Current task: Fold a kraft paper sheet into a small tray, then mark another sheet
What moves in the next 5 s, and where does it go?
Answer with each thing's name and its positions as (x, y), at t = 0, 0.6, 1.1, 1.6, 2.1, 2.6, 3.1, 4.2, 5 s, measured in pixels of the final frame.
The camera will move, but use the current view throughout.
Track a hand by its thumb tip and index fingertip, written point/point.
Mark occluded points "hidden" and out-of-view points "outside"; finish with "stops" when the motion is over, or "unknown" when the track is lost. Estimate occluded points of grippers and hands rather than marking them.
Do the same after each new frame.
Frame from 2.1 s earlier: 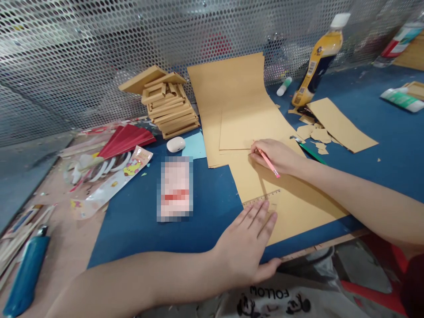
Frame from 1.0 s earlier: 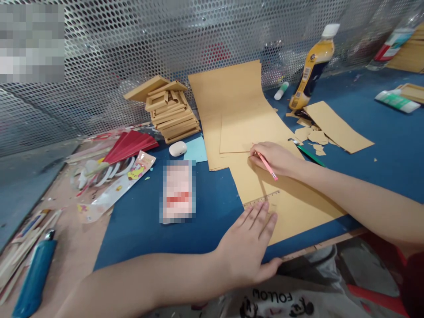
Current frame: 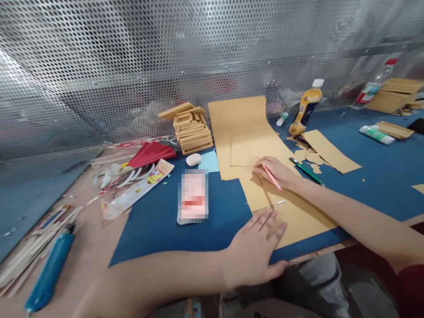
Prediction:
pink pencil: (270, 175) (272, 175) (271, 174) (272, 175) (272, 174) (272, 175) (272, 174) (271, 175) (300, 172)
left hand: (290, 266)/(286, 225) (206, 172)/(192, 174) (208, 177)/(196, 182) unknown
right hand: (256, 171)/(255, 170) (257, 172)/(256, 171) (257, 172)/(256, 171) (257, 171)/(256, 171) (257, 172)/(256, 171) (257, 172)/(256, 170) (257, 172)/(256, 171) (257, 173)/(257, 171) (262, 170)/(261, 180)

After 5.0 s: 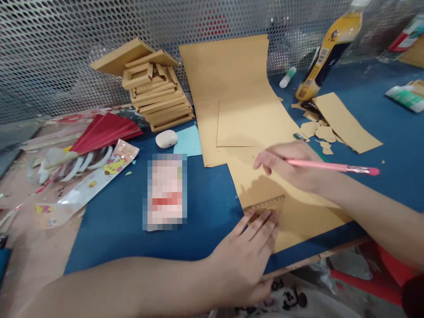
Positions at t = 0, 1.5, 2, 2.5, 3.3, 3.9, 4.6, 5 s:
pink pencil: (321, 165) (290, 188) (288, 188) (288, 188) (290, 184) (290, 184) (291, 180) (291, 180)
clear plastic protractor ruler: (264, 206) (252, 212) (251, 213) (253, 212) (255, 211) (255, 212) (258, 211) (259, 210)
right hand: (259, 159)/(257, 171) (251, 198)/(268, 200) (250, 198)/(268, 200) (250, 197)/(267, 199) (256, 194)/(271, 194) (256, 195)/(271, 194) (260, 192)/(275, 192) (260, 192)/(275, 192)

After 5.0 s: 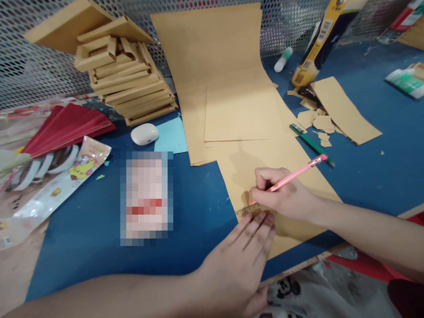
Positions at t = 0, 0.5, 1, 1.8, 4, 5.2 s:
pink pencil: (289, 179) (292, 177) (291, 174) (290, 172) (311, 158) (324, 186)
clear plastic protractor ruler: (253, 210) (255, 209) (256, 208) (256, 209) (268, 214) (274, 239)
right hand: (254, 193)/(271, 193) (256, 190)/(272, 191) (258, 189)/(274, 190) (257, 188)/(273, 188) (274, 161)/(288, 169) (270, 194)/(291, 199)

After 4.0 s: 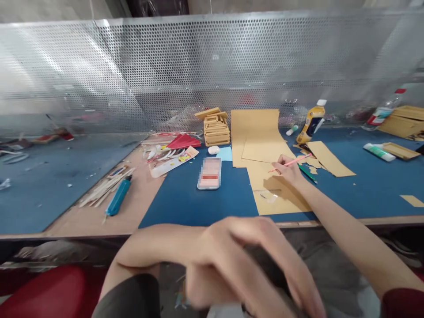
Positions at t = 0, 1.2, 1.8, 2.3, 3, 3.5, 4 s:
pink pencil: (290, 163) (292, 171) (295, 180) (293, 181) (291, 184) (291, 184) (290, 189)
clear plastic protractor ruler: (270, 194) (271, 204) (272, 205) (271, 208) (268, 209) (268, 208) (264, 209)
right hand: (274, 164)/(280, 169) (269, 173)/(278, 176) (267, 182)/(278, 184) (266, 183)/(276, 185) (264, 185)/(273, 187) (263, 185)/(273, 187) (264, 192)/(272, 194)

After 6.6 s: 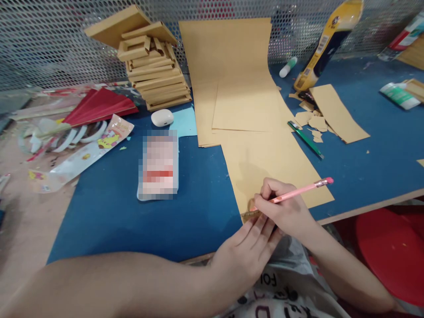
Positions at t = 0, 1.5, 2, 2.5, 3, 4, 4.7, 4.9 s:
pink pencil: (293, 193) (295, 191) (301, 188) (299, 188) (321, 195) (309, 229) (352, 237) (357, 196)
clear plastic protractor ruler: (250, 215) (252, 214) (253, 213) (253, 213) (262, 218) (244, 169) (237, 175) (235, 178)
kraft paper sheet: (270, 171) (270, 171) (270, 171) (270, 171) (270, 171) (274, 181) (282, 188) (281, 190)
left hand: (267, 252)/(280, 228) (267, 252)/(280, 228) (268, 253)/(281, 228) (267, 252)/(281, 228) (269, 263)/(284, 239) (231, 176)/(244, 173) (221, 182)/(235, 175) (217, 185)/(230, 178)
right hand: (256, 197)/(272, 203) (261, 195)/(277, 201) (266, 193)/(282, 199) (265, 193)/(281, 200) (276, 182)/(292, 197) (283, 233)/(285, 209) (306, 219)/(307, 210) (302, 172)/(294, 191)

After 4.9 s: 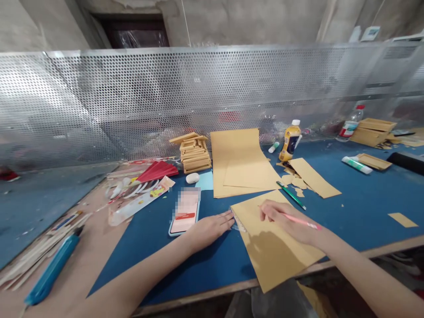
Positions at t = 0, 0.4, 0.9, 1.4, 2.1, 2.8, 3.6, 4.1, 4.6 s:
pink pencil: (295, 220) (258, 195) (254, 201) stops
right hand: (266, 207)/(268, 221) (240, 195)/(242, 199) (237, 201)/(243, 204) stops

